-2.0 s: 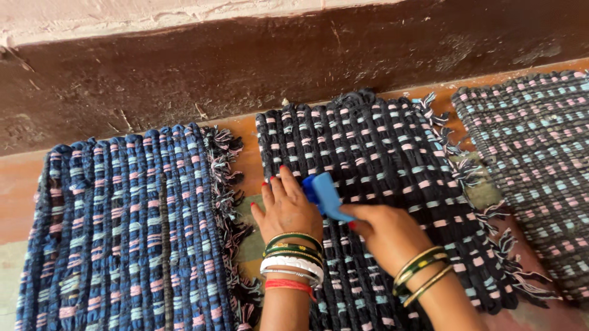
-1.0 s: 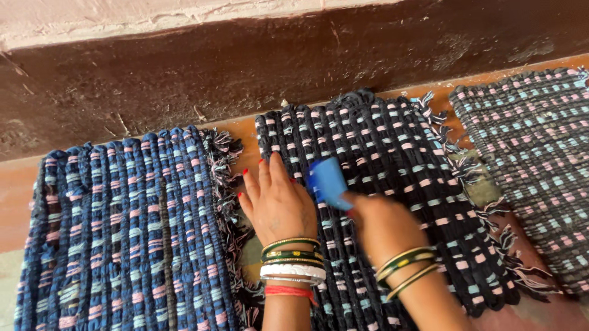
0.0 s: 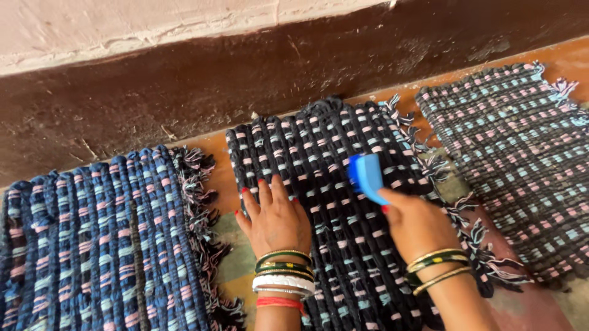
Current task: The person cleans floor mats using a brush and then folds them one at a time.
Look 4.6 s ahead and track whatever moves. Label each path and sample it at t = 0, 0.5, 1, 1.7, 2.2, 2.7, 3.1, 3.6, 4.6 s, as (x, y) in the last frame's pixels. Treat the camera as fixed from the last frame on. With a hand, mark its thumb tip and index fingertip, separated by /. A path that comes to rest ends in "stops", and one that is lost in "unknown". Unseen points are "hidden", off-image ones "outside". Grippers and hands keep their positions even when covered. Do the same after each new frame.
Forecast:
blue plastic scrub brush: (370, 178) (406, 172) (432, 178) (387, 205) (403, 204) (391, 204) (402, 199) (394, 197) (368, 196)
left hand: (294, 200)/(272, 175) (336, 207)/(319, 177) (346, 214)/(331, 184) (389, 255)/(357, 195) (391, 254)/(353, 189) (389, 249)/(351, 186) (386, 248)/(353, 186) (378, 245)/(342, 185) (368, 242)/(325, 184)
right hand: (387, 208)/(378, 192) (420, 208)/(411, 191) (444, 211)/(434, 193) (419, 236)/(408, 217) (435, 234)/(425, 215) (420, 234)/(411, 214) (432, 235)/(422, 215) (427, 235)/(415, 213) (399, 227)/(389, 208)

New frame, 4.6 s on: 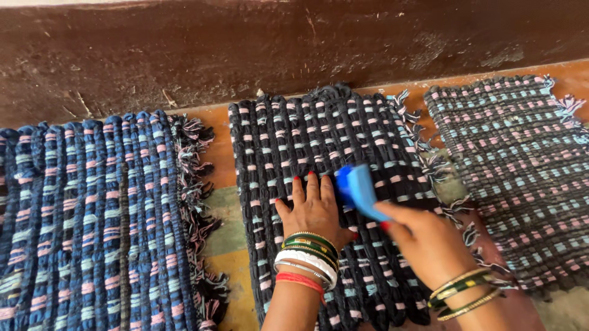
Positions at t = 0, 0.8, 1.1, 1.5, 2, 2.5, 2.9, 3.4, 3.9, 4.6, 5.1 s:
blue plastic scrub brush: (362, 191) (391, 173) (361, 179) (328, 190) (324, 176) (324, 179) (320, 168) (316, 171) (301, 164) (375, 150) (423, 148)
left hand: (355, 238)/(320, 173) (332, 230)/(294, 171) (326, 234)/(292, 171) (320, 235)/(278, 171) (320, 227)/(276, 164) (319, 226)/(274, 165) (322, 228)/(279, 167) (325, 229)/(282, 172) (313, 215)/(266, 164) (306, 197)/(268, 155) (353, 211)/(323, 163)
right hand: (389, 226)/(381, 206) (410, 213)/(405, 192) (386, 211)/(377, 192) (358, 216)/(350, 195) (353, 203)/(346, 186) (350, 204)/(342, 189) (347, 197)/(339, 181) (344, 197)/(336, 182) (329, 191)/(319, 180) (391, 182)/(383, 166) (438, 176)/(430, 161)

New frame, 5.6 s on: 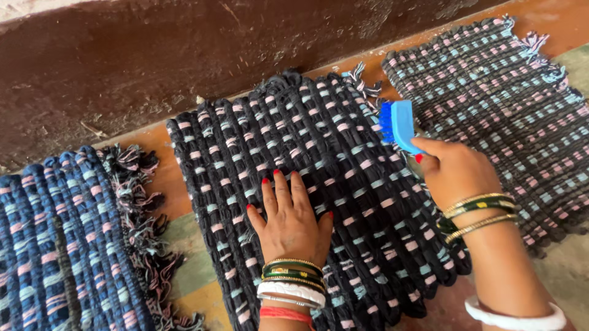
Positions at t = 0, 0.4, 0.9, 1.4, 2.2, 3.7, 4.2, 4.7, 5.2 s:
blue plastic scrub brush: (402, 127) (401, 132) (409, 138) (410, 146) (357, 174) (375, 142) (391, 127) (388, 122) (353, 121)
left hand: (329, 216)/(290, 169) (331, 219)/(295, 171) (341, 221)/(308, 174) (343, 224)/(310, 177) (341, 227)/(313, 178) (312, 209)/(267, 164) (309, 210)/(266, 166) (308, 207)/(260, 165) (301, 206)/(252, 165)
right hand: (423, 155)/(411, 141) (422, 167)/(409, 148) (417, 163)/(405, 142) (424, 177)/(411, 156) (379, 205)/(363, 185) (395, 174)/(383, 153) (403, 153)/(392, 136) (405, 152)/(393, 134) (368, 153)/(357, 134)

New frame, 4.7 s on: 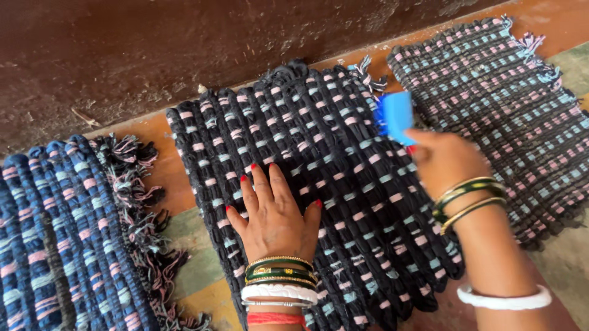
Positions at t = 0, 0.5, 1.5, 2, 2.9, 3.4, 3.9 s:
blue plastic scrub brush: (399, 118) (364, 116) (325, 116) (297, 116) (262, 117) (279, 108) (314, 101)
left hand: (317, 204)/(267, 161) (310, 203)/(259, 161) (259, 209)/(217, 167) (240, 201)/(178, 160) (213, 172)/(157, 154) (229, 162)/(187, 148) (264, 163)/(217, 145)
right hand: (416, 149)/(403, 130) (379, 149)/(367, 130) (342, 154)/(332, 135) (314, 151)/(305, 134) (284, 146)/(272, 135) (301, 137)/(288, 123) (329, 130)/(319, 117)

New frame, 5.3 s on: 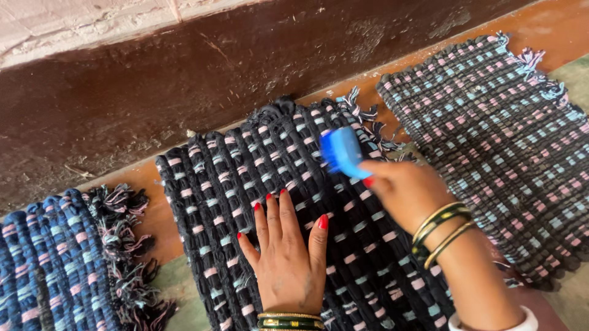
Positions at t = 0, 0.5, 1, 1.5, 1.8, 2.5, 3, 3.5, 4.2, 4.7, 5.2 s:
blue plastic scrub brush: (347, 153) (377, 153) (395, 162) (402, 168) (354, 198) (419, 186) (429, 196) (442, 198) (402, 221) (394, 230) (381, 226)
left hand: (323, 218)/(277, 194) (347, 226)/(299, 196) (352, 231)/(305, 198) (356, 233)/(310, 203) (340, 249)/(311, 203) (357, 262)/(321, 207) (360, 263)/(323, 209) (359, 266)/(321, 210) (377, 285)/(332, 216) (371, 285)/(324, 213) (350, 283)/(303, 214)
right hand: (372, 183)/(361, 169) (398, 188)/(388, 171) (414, 196)/(402, 176) (422, 210)/(405, 187) (400, 236)/(380, 212) (441, 226)/(422, 205) (451, 237)/(433, 212) (461, 240)/(446, 216) (441, 266)/(423, 235) (442, 274)/(418, 245) (425, 269)/(402, 240)

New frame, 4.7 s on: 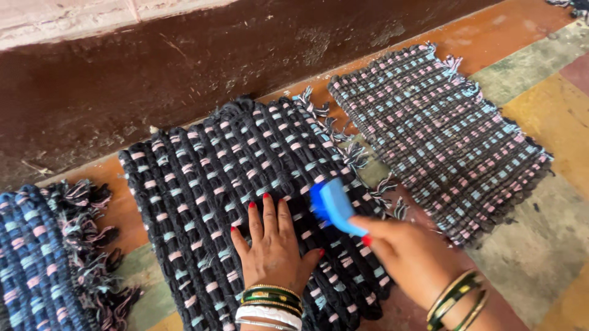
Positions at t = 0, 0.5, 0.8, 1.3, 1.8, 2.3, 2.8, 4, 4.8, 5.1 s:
blue plastic scrub brush: (338, 206) (327, 204) (379, 177) (355, 170) (337, 168) (306, 172) (293, 174) (213, 204) (192, 198) (236, 172)
left hand: (320, 256)/(277, 196) (302, 256)/(258, 198) (304, 254)/(259, 198) (284, 251)/(232, 198) (246, 233)/(217, 193) (227, 234)/(199, 199) (217, 231)/(190, 197) (198, 234)/(153, 200) (193, 207)/(148, 198) (200, 204)/(154, 200)
right hand: (376, 239)/(357, 217) (363, 236)/(344, 214) (398, 209)/(384, 190) (369, 202)/(356, 184) (355, 202)/(345, 183) (332, 208)/(320, 189) (322, 208)/(309, 188) (250, 226)/(235, 212) (235, 225)/(222, 215) (259, 203)/(248, 190)

